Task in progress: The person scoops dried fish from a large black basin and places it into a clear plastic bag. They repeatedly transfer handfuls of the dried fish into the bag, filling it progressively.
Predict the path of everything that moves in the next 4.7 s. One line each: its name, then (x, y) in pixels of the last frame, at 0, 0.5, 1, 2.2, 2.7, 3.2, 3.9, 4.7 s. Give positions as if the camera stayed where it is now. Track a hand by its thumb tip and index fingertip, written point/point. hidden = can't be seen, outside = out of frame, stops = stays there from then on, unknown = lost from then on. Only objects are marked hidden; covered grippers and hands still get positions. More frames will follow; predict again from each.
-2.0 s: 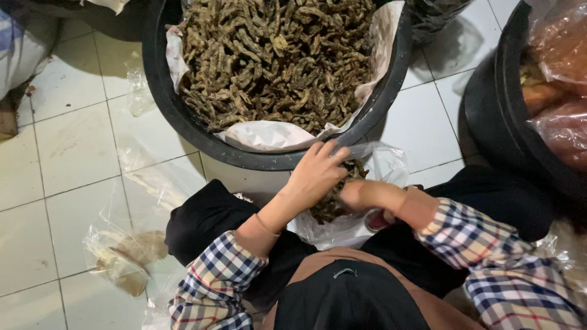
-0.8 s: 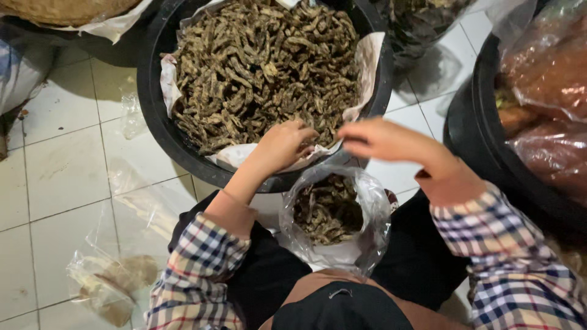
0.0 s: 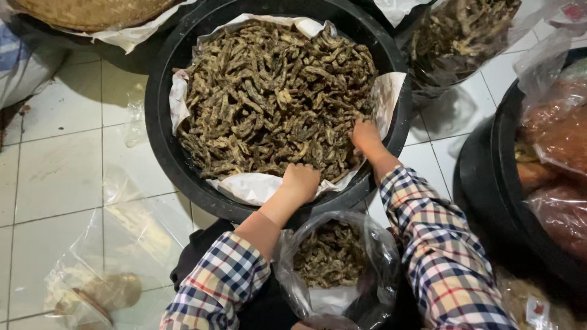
handful of dried fish: hidden hidden hidden (350, 152) (334, 171) (338, 272) hidden hidden
left hand: (309, 187)/(309, 182) (309, 181)/(309, 178) (306, 182)/(307, 178) (306, 181)/(307, 178) (298, 178)/(299, 174) (299, 176)/(299, 174) stops
right hand: (350, 135)/(361, 121) (340, 144)/(361, 123) (339, 149)/(353, 125) (345, 142)/(345, 137) (344, 171)/(332, 163) (352, 304)/(340, 276) (326, 150)/(301, 135) (311, 153)/(297, 155)

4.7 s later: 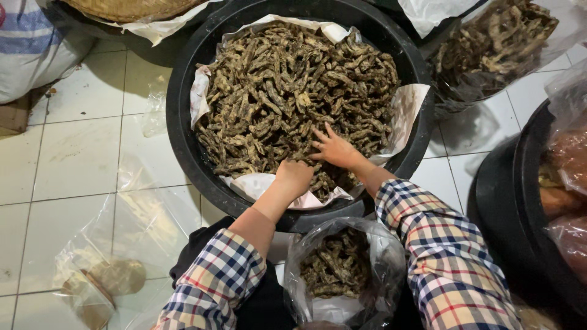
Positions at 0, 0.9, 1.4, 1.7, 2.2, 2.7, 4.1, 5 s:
handful of dried fish: hidden (339, 125) (354, 163) (339, 298) (337, 292) (343, 293) hidden hidden
left hand: (304, 177)/(306, 175) (302, 177)/(303, 175) (307, 178)/(307, 175) (308, 179)/(308, 176) (308, 178)/(309, 174) (306, 178)/(306, 177) (292, 217)/(293, 210) (291, 216)/(288, 208)
right hand: (323, 156)/(308, 156) (332, 136)/(333, 121) (343, 189)/(337, 165) (361, 320)/(321, 300) (355, 304)/(324, 300) (358, 296)/(337, 299) (288, 174)/(282, 157) (282, 194)/(272, 168)

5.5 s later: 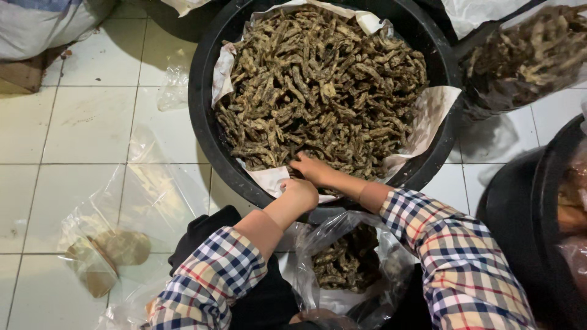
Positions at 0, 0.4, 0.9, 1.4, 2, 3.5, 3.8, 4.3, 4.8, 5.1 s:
handful of dried fish: (297, 168) (313, 162) (349, 161) (354, 282) hidden hidden hidden hidden hidden hidden
handful of dried fish: hidden hidden hidden hidden hidden hidden hidden (321, 167) (336, 134) (358, 153)
left hand: (305, 206)/(305, 198) (305, 207)/(303, 198) (308, 207)/(306, 193) (306, 196)/(307, 191) (314, 200)/(315, 183) (314, 199)/(317, 187) (311, 201)/(313, 192) (310, 197)/(310, 189) stops
right hand: (297, 182)/(290, 164) (322, 168)/(320, 158) (354, 173)/(353, 160) (372, 291)/(351, 279) (325, 184)/(306, 160) (318, 183)/(308, 161) (318, 182)/(308, 158) (326, 177)/(314, 161) (341, 144)/(344, 130) (356, 164)/(354, 147)

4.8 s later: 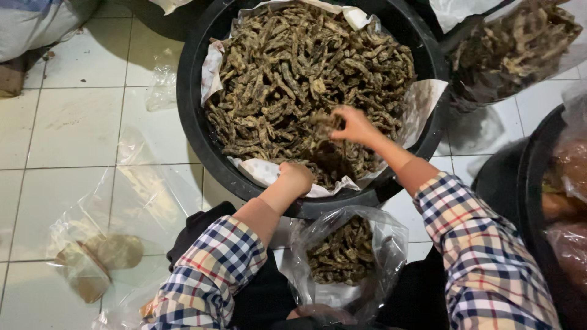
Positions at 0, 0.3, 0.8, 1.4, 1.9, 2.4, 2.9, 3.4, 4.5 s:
handful of dried fish: (326, 126) (347, 141) (335, 269) hidden hidden hidden hidden hidden hidden
left hand: (299, 193)/(301, 182) (299, 194)/(301, 181) (299, 196)/(300, 184) (302, 204)/(307, 192) (306, 203)/(310, 189) (308, 202)/(310, 187) stops
right hand: (331, 136)/(334, 121) (345, 152)/(343, 135) (354, 271)/(327, 258) (347, 178)/(343, 149) (345, 172)/(337, 129) (351, 175)/(341, 140) (350, 166)/(337, 142) (347, 161)/(342, 149) (307, 143)/(311, 134)

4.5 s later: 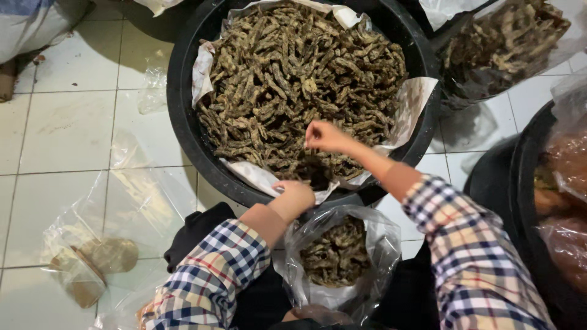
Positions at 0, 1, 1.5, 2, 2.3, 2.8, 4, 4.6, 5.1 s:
handful of dried fish: hidden hidden hidden hidden (304, 173) (325, 147) hidden hidden hidden
right hand: (302, 146)/(306, 138) (306, 189)/(293, 169) (306, 184)/(291, 161) (311, 177)/(298, 165) (312, 180)/(300, 175) (325, 145)/(319, 139) (327, 182)/(336, 157) (326, 169)/(325, 142) (325, 162)/(313, 155)

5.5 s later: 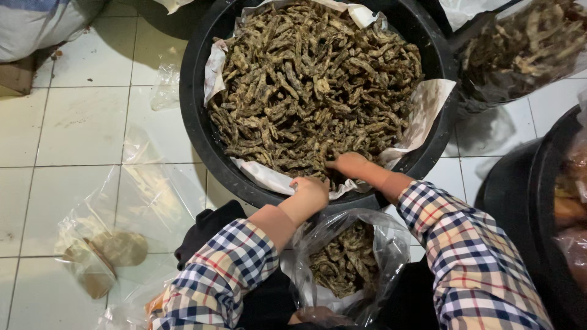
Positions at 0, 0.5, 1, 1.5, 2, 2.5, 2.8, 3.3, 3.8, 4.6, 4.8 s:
clear plastic bag of dried fish: (349, 262) (349, 262) (349, 262) (352, 278) (358, 277) (358, 276) (358, 275) (356, 273) (358, 276) (356, 274) (354, 265)
handful of dried fish: (333, 167) (345, 143) (350, 270) hidden hidden hidden hidden hidden hidden hidden hidden
left hand: (319, 199)/(326, 179) (317, 188)/(315, 182) (320, 191)/(319, 188) (379, 267)/(375, 235) (369, 226)/(374, 216) (368, 224)/(371, 215) (366, 222)/(371, 215) (365, 224)/(371, 215) (365, 224)/(369, 215) stops
right hand: (339, 168)/(327, 164) (343, 153)/(342, 136) (361, 275)/(334, 254) (374, 255)/(368, 248) (359, 250)/(347, 234) (340, 280)/(328, 271) (344, 247)/(337, 240) (360, 266)/(359, 264) (357, 258)/(357, 254) (356, 268)/(346, 250) (345, 270)/(341, 259)

